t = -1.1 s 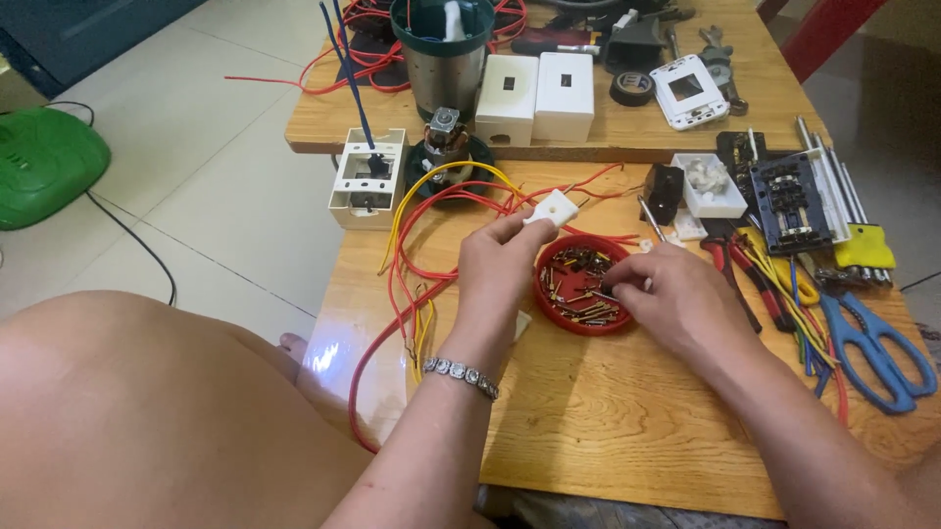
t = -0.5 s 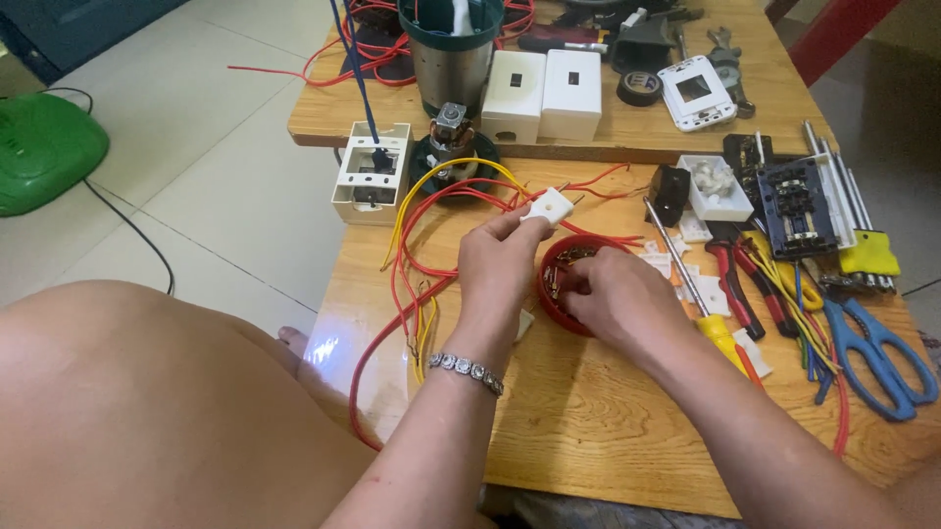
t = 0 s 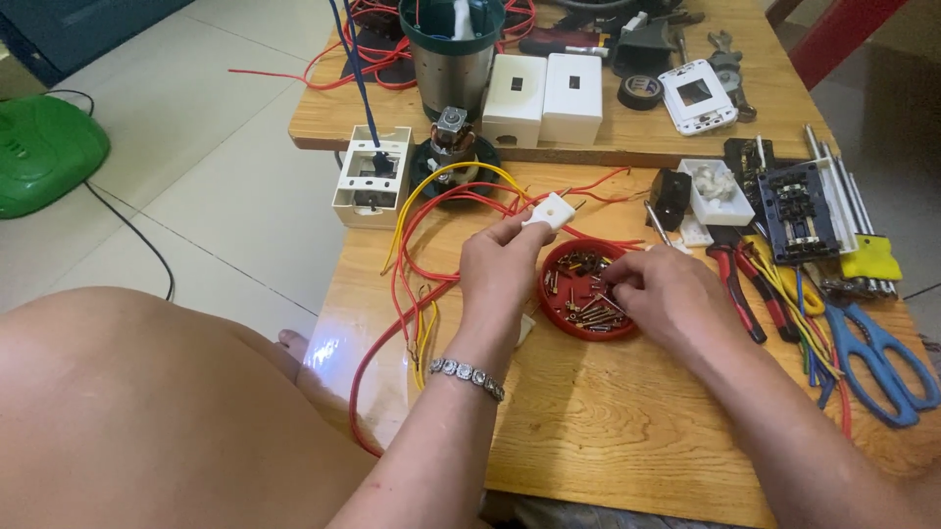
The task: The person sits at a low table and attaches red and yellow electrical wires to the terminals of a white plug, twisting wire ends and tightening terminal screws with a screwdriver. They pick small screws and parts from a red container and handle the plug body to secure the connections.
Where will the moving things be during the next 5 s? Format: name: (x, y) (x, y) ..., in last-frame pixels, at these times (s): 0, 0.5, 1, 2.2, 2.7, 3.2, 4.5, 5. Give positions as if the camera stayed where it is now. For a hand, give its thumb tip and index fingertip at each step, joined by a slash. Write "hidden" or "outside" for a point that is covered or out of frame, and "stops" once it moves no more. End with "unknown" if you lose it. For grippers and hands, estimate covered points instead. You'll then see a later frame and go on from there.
white plug with red cord: (551, 213) (556, 215) (559, 217) (566, 221) (565, 222) (564, 221) (572, 233) (571, 230)
left hand: (544, 227)/(535, 212) (549, 230)/(537, 216) (551, 231)/(541, 218) (557, 234)/(549, 218) (556, 237)/(548, 224) (555, 235)/(545, 221) (563, 245)/(552, 235) (561, 243)/(553, 232)
right hand: (621, 292)/(612, 280) (639, 305)/(625, 302) (606, 310)/(593, 301) (583, 318)/(579, 295) (581, 317)/(573, 300) (591, 280)/(590, 279) (619, 304)/(600, 298) (623, 293)/(609, 287)

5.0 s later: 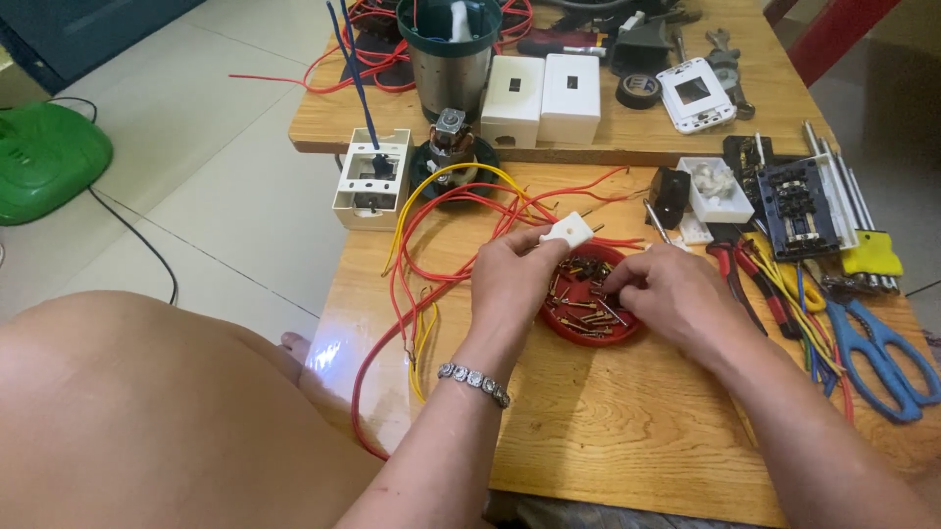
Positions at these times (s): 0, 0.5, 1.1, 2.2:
white plug with red cord: (570, 231) (570, 232) (570, 234) (606, 241)
left hand: (560, 243)/(552, 233) (560, 243)/(552, 233) (561, 245)/(553, 235) (592, 256)/(583, 225)
right hand: (623, 293)/(610, 287) (633, 290)/(619, 286) (602, 302)/(611, 298) (629, 229)/(621, 218)

